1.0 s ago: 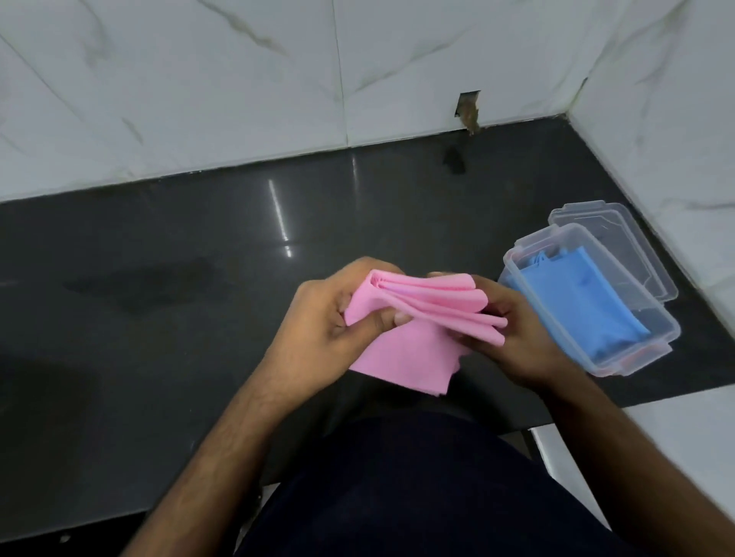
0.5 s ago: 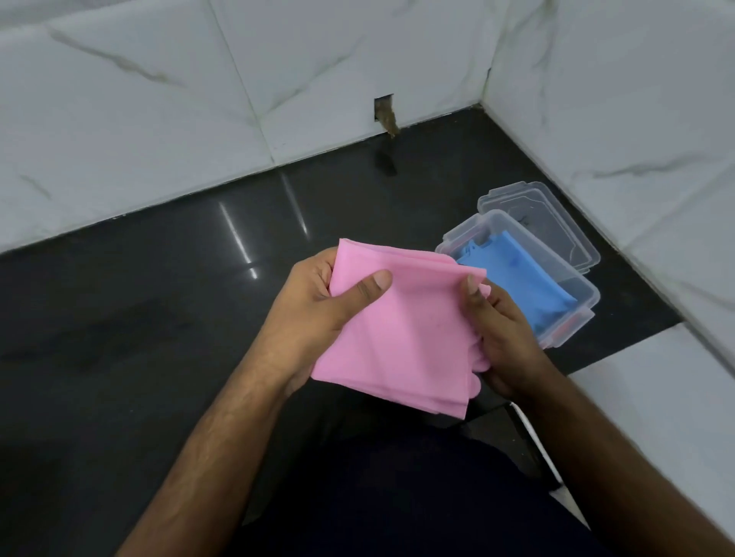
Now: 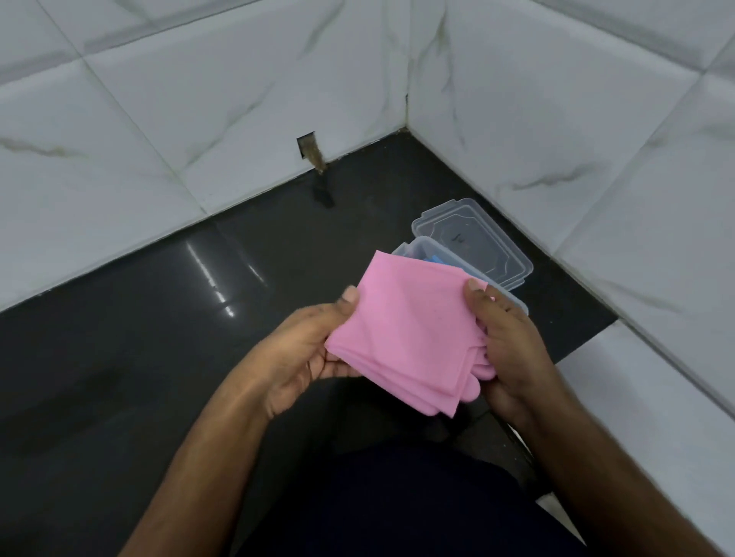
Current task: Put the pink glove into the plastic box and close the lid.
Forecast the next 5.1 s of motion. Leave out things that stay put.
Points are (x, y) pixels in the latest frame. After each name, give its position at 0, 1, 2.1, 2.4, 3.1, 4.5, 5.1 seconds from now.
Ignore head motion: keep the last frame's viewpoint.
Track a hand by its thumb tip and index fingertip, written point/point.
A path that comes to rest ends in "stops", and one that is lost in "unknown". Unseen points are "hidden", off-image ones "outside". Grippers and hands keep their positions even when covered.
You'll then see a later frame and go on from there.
folded pink rubber glove: (413, 331) (448, 300) (426, 310) (425, 310) (425, 317) (415, 317) (401, 319)
clear plastic box: (457, 287) (457, 287) (457, 287) (457, 287) (457, 287) (418, 322) (406, 325)
left hand: (355, 293)/(376, 324) (425, 266)/(402, 275) (416, 267)/(405, 286) (412, 272)/(401, 282) (388, 297)/(392, 288) (425, 341)/(394, 342) (439, 406)/(426, 373)
right hand: (470, 284)/(448, 281) (495, 266)/(482, 273) (451, 279)/(459, 270) (459, 274)/(458, 273) (450, 283)/(442, 262) (461, 305)/(450, 281) (461, 333)/(447, 326)

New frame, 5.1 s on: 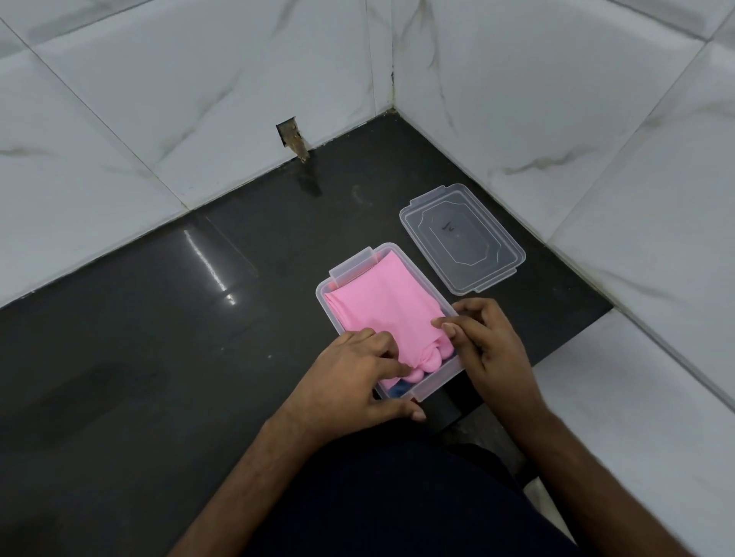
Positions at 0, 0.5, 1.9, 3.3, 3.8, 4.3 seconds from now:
folded pink rubber glove: (388, 314) (364, 288) (347, 259) (339, 268) stops
clear plastic box: (390, 323) (366, 294) (353, 265) (339, 278) stops
clear plastic lid: (462, 239) (462, 239) (464, 241) (345, 256) (352, 277) (351, 269)
left hand: (424, 406)/(414, 369) (367, 363)/(365, 342) (438, 286)/(416, 263) (308, 287)/(303, 282) (319, 290)/(314, 309) (310, 280)/(322, 310)
right hand: (449, 328)/(435, 320) (417, 312)/(408, 298) (473, 295)/(469, 292) (406, 273)/(408, 240) (388, 266)/(403, 240) (388, 256)/(396, 226)

